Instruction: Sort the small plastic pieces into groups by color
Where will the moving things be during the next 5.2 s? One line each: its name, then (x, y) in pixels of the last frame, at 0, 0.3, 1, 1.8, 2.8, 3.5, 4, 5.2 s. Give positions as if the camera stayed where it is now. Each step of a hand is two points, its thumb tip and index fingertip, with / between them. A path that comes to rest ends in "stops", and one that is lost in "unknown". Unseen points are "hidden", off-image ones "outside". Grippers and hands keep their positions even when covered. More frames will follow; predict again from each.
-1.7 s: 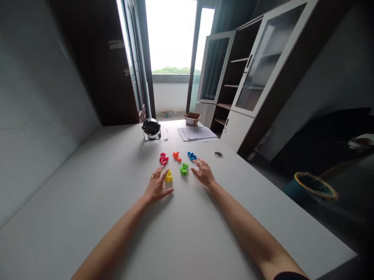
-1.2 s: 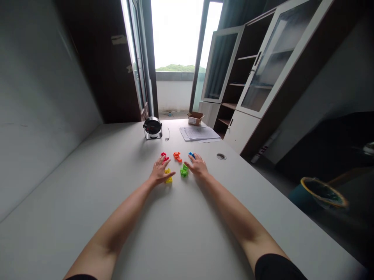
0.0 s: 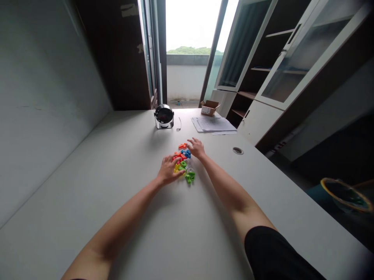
pile of colorful plastic pieces: (183, 163) (180, 164) (167, 172) (167, 172) (160, 170) (161, 171) (154, 171) (122, 173)
left hand: (184, 171)/(183, 159) (184, 173)/(181, 162) (164, 180)/(162, 165) (182, 196)/(182, 184) (162, 156)/(161, 149) (178, 173)/(176, 161) (179, 167)/(176, 160) (148, 173)/(152, 165)
right hand: (187, 144)/(188, 141) (180, 153)/(178, 150) (178, 167)/(178, 162) (171, 153)/(169, 151) (168, 169)/(164, 164) (191, 154)/(187, 155) (190, 156)/(185, 157) (187, 159)/(183, 160)

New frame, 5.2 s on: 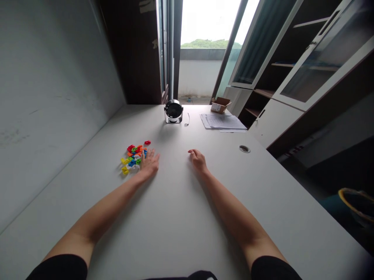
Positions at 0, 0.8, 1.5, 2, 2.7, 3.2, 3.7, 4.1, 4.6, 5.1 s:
pile of colorful plastic pieces: (134, 158) (133, 157) (127, 161) (128, 161) (128, 161) (128, 161) (128, 161) (128, 161) (128, 161) (139, 162)
left hand: (156, 161)/(160, 155) (153, 149)/(149, 147) (147, 160)/(147, 154) (165, 170)/(165, 160) (165, 174)/(164, 160) unknown
right hand: (193, 152)/(189, 153) (191, 152)/(188, 153) (191, 153)/(188, 155) (186, 166)/(184, 160) (180, 176)/(181, 162) (180, 176)/(181, 163) (180, 176)/(181, 163) (181, 175)/(182, 163) (182, 175)/(182, 164) (197, 159)/(194, 164)

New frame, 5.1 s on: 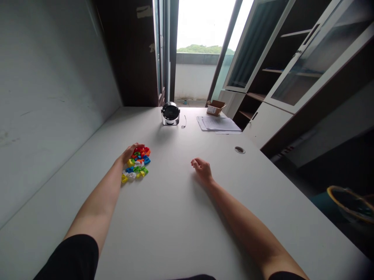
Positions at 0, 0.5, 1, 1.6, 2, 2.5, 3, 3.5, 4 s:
pile of colorful plastic pieces: (137, 163) (149, 167) (167, 173) stops
rounded red plastic piece: hidden hidden (179, 158) (179, 156) (184, 153) (189, 150) (187, 148) stops
right hand: (195, 160)/(192, 165) (190, 164)/(189, 166) (183, 160)/(182, 154) (181, 157)/(179, 153) (185, 153)/(186, 152) (191, 153)/(190, 153) (188, 155)/(186, 156) (186, 156)/(184, 158) (179, 160)/(179, 162)

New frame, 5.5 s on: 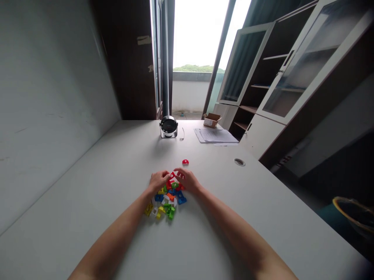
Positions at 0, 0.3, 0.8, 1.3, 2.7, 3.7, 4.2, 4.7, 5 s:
right hand: (177, 178)/(174, 173) (176, 180)/(173, 174) (176, 178)/(179, 179) (177, 175)/(179, 181) (175, 178)/(175, 174) (174, 180)/(174, 178) (177, 177)/(177, 178) (176, 179)/(177, 177) (176, 179)/(175, 174)

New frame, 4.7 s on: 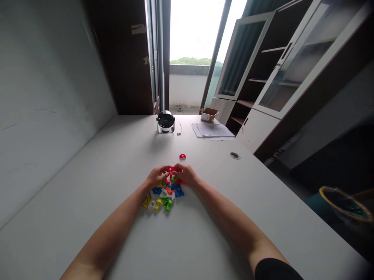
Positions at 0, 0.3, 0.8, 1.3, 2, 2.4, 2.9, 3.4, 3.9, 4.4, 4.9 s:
small red plastic piece: (171, 169) (171, 169) (180, 161) (183, 161) (184, 156) stops
small red plastic piece: hidden hidden (173, 175) (173, 175) (173, 175) (172, 176) (169, 168) (171, 171) (172, 168) (168, 170) (167, 172)
left hand: (170, 173)/(172, 168) (169, 172)/(172, 169) (170, 175)/(173, 172) (171, 177)/(174, 173) (169, 179)/(175, 176) (170, 176)/(171, 175) (168, 170)/(167, 169) (169, 171)/(169, 171) (170, 173)/(170, 169) (167, 169)/(168, 171) (166, 170)/(168, 174)
right hand: (173, 173)/(174, 171) (174, 172)/(172, 168) (182, 164)/(183, 163) (185, 162)/(186, 163) (183, 165)/(179, 163) (182, 164)/(180, 165) (177, 170)/(174, 171) (175, 172)/(172, 169) (174, 171)/(172, 169) (172, 171)/(171, 169) (172, 174)/(170, 172)

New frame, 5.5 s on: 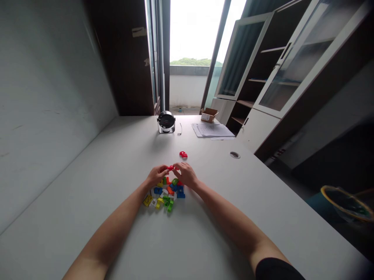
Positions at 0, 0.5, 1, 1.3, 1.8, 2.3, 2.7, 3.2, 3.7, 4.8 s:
small red plastic piece: (171, 168) (171, 170) (171, 171) (172, 171) (171, 171) (178, 161) (181, 161) (186, 160) (187, 159) (186, 155)
left hand: (170, 171)/(171, 171) (171, 172)/(169, 176) (170, 170)/(169, 176) (170, 170)/(170, 173) (170, 170)/(169, 174) (170, 171)/(171, 174) (170, 173)/(172, 174) (170, 173)/(171, 174) (170, 173)/(171, 175) (176, 175)/(178, 177)
right hand: (174, 171)/(173, 169) (173, 172)/(174, 171) (173, 172)/(174, 172) (173, 172)/(174, 171) (172, 175)/(173, 172) (180, 165)/(180, 166) (182, 163)/(182, 166) (187, 161)/(189, 162) (188, 160)/(189, 163) (186, 162)/(184, 162)

